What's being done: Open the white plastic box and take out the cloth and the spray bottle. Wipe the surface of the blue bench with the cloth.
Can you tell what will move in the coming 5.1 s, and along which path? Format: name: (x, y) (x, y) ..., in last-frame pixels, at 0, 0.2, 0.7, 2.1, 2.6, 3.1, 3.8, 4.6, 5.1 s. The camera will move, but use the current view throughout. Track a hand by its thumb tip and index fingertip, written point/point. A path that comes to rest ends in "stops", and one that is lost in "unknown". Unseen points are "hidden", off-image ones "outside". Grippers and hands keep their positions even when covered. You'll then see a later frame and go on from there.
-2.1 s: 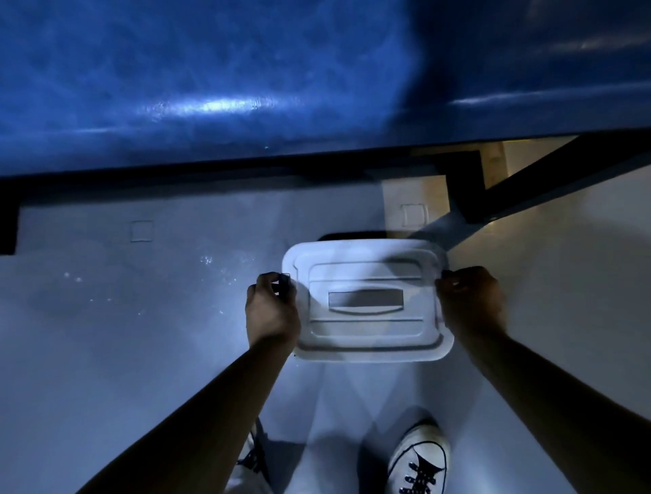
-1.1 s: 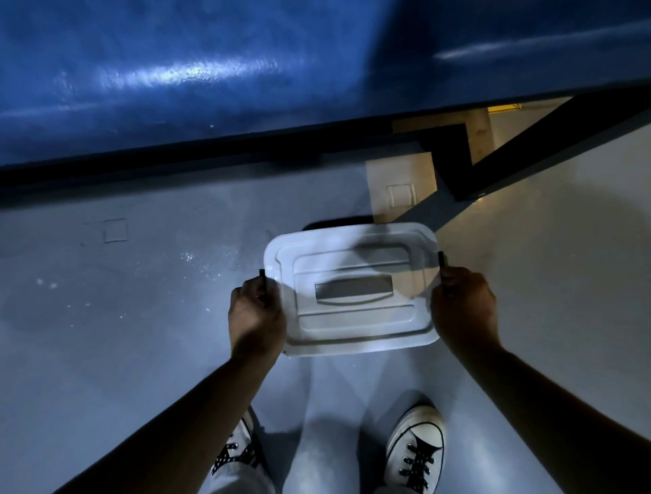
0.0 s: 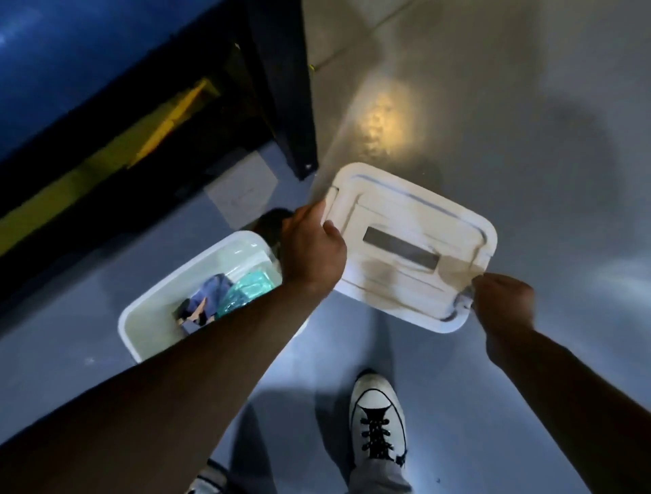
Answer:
white plastic box lid: (404, 247) (409, 256) (401, 261) (402, 261) (402, 261) (402, 261) (402, 261) (405, 266) (410, 253)
blue cloth: (206, 298) (206, 298) (206, 298) (206, 298) (229, 313) (216, 386) (315, 360) (308, 366) (308, 366)
green spray bottle: (242, 293) (242, 293) (242, 293) (236, 305) (241, 305) (282, 370) (361, 331) stops
left hand: (327, 222)/(323, 203) (350, 231)/(347, 219) (349, 250)/(343, 235) (215, 352)/(204, 322) (219, 330)/(213, 305) (211, 417)/(185, 398) (309, 372)/(299, 337) (368, 262)/(350, 242) (364, 250)/(344, 233)
right hand: (476, 297)/(467, 295) (474, 296)/(467, 294) (443, 295)/(446, 279) (241, 336)/(229, 283) (237, 333)/(233, 285) (255, 410)/(277, 348) (342, 352)/(357, 315) (450, 312)/(448, 313) (463, 295)/(457, 289)

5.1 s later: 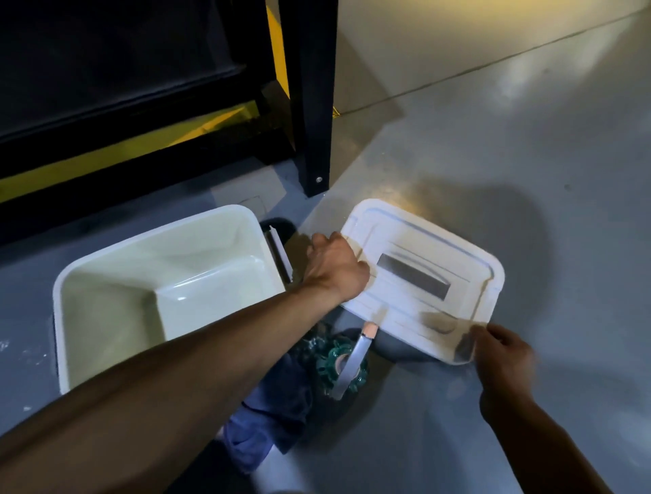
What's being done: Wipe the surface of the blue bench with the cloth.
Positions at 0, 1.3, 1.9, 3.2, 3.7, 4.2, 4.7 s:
white plastic box lid: (414, 280) (197, 282) (202, 290) (227, 275) (227, 275) (227, 275) hidden
blue cloth: (270, 410) (270, 410) (270, 410) (243, 400) outside hidden hidden
left hand: (363, 259)/(344, 242) (73, 337)/(53, 358) (80, 342)/(64, 350) outside outside unknown
right hand: (475, 337)/(467, 329) (250, 265)/(258, 276) (254, 277)/(266, 286) (248, 438)/(233, 390) outside unknown

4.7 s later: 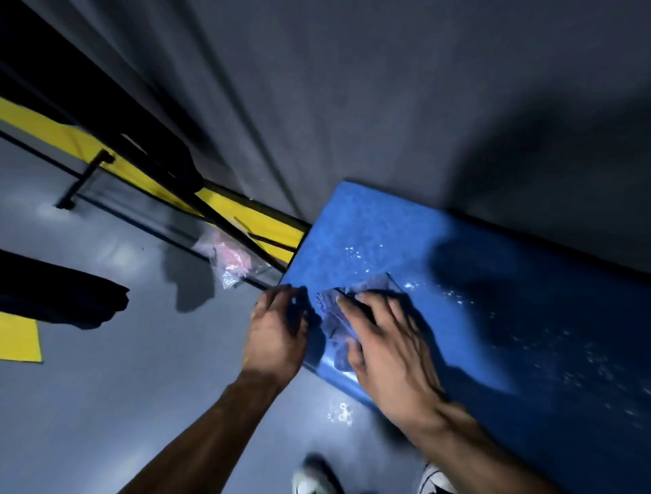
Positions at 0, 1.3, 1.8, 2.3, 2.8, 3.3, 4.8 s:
blue cloth: (351, 321) (345, 315) (369, 214) (373, 317) (402, 360) (377, 223) (441, 309)
left hand: (302, 315)/(299, 295) (300, 303)/(292, 269) (302, 305)/(294, 272) (301, 302)/(294, 271) (318, 296)/(302, 266) (319, 298)/(303, 265) (372, 307)/(364, 270)
right hand: (354, 353)/(342, 304) (339, 362)/(321, 324) (353, 226)/(374, 208) (351, 333)/(362, 292) (386, 382)/(366, 351) (354, 260)/(355, 214) (417, 327)/(407, 293)

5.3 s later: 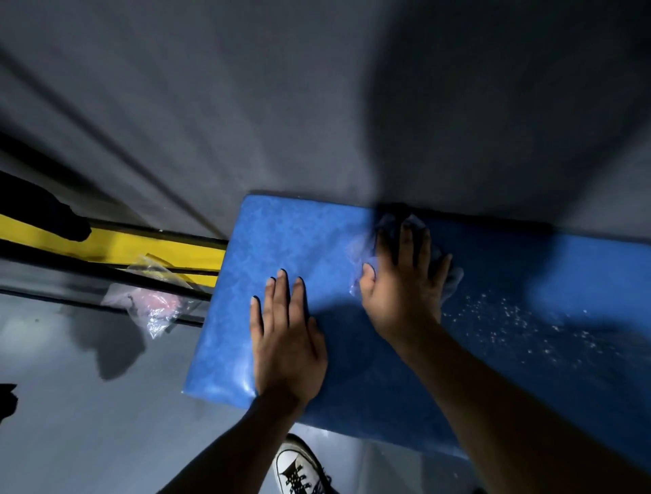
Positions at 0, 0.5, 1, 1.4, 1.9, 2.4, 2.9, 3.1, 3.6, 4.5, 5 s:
blue cloth: (401, 265) (458, 406) (465, 382) (471, 252) (516, 323) (590, 436) (568, 321) (570, 271) (644, 392) outside outside
left hand: (306, 319)/(292, 283) (337, 323)/(322, 290) (387, 341)/(370, 299) (388, 339)/(369, 297) (392, 344)/(372, 300) (505, 388)/(502, 335) (500, 387)/(500, 333) (502, 381)/(499, 332) (518, 384)/(505, 336) (591, 382)/(552, 333) (590, 382)/(549, 334)
right hand: (370, 273)/(388, 242) (433, 446)/(418, 387) (468, 417)/(426, 367) (461, 278)/(450, 237) (484, 338)/(494, 299) (580, 491)/(544, 419) (557, 341)/(538, 293) (541, 294)/(549, 250) (603, 401)/(616, 357) outside/(631, 327) outside

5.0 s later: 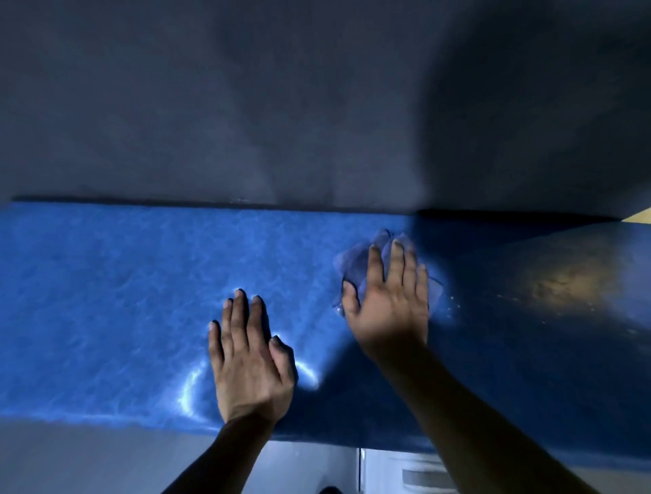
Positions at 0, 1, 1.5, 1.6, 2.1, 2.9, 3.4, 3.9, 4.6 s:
blue cloth: (384, 277) (429, 288) (474, 293) (489, 324) (563, 398) (543, 259) (602, 386) (619, 348) (650, 308)
left hand: (272, 340)/(251, 302) (378, 348)/(366, 307) (383, 348)/(368, 307) (391, 347)/(370, 308) (477, 357)/(452, 313) (467, 360)/(446, 314) (478, 360)/(451, 314) (568, 371)/(541, 321) (571, 369)/(542, 317)
right hand: (349, 288)/(380, 256) (422, 311)/(409, 266) (452, 312)/(461, 271) (470, 351)/(472, 305) (574, 460)/(535, 388) (527, 268)/(526, 233) (589, 422)/(570, 372) (641, 382)/(595, 335) (634, 318)/(642, 282)

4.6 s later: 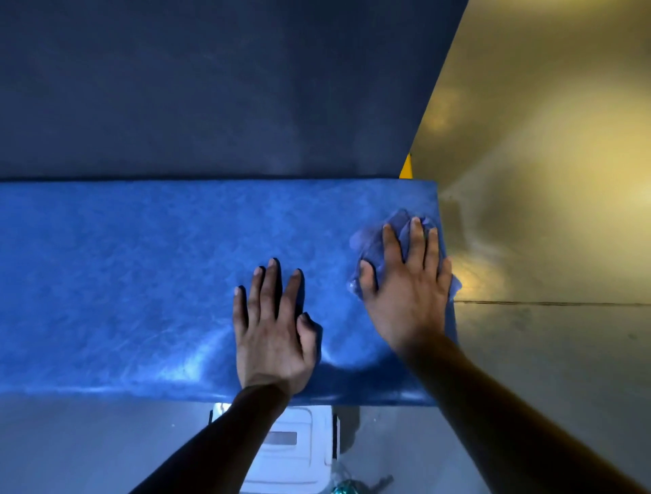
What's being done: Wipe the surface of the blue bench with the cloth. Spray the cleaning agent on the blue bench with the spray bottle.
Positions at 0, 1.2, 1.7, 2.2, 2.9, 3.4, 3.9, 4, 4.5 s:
blue cloth: (401, 260) (409, 216) (451, 401) outside (254, 445) stops
green spray bottle: (348, 488) (348, 488) (348, 488) (348, 488) (348, 488) (348, 488) outside outside outside
left hand: (302, 318)/(290, 272) (302, 318)/(290, 273) (303, 320)/(290, 275) outside/(285, 469) (236, 475)/(226, 452) outside outside outside unknown
right hand: (364, 267)/(387, 235) (392, 219)/(414, 189) (453, 388)/(449, 390) outside (265, 480)/(264, 470) outside outside outside unknown

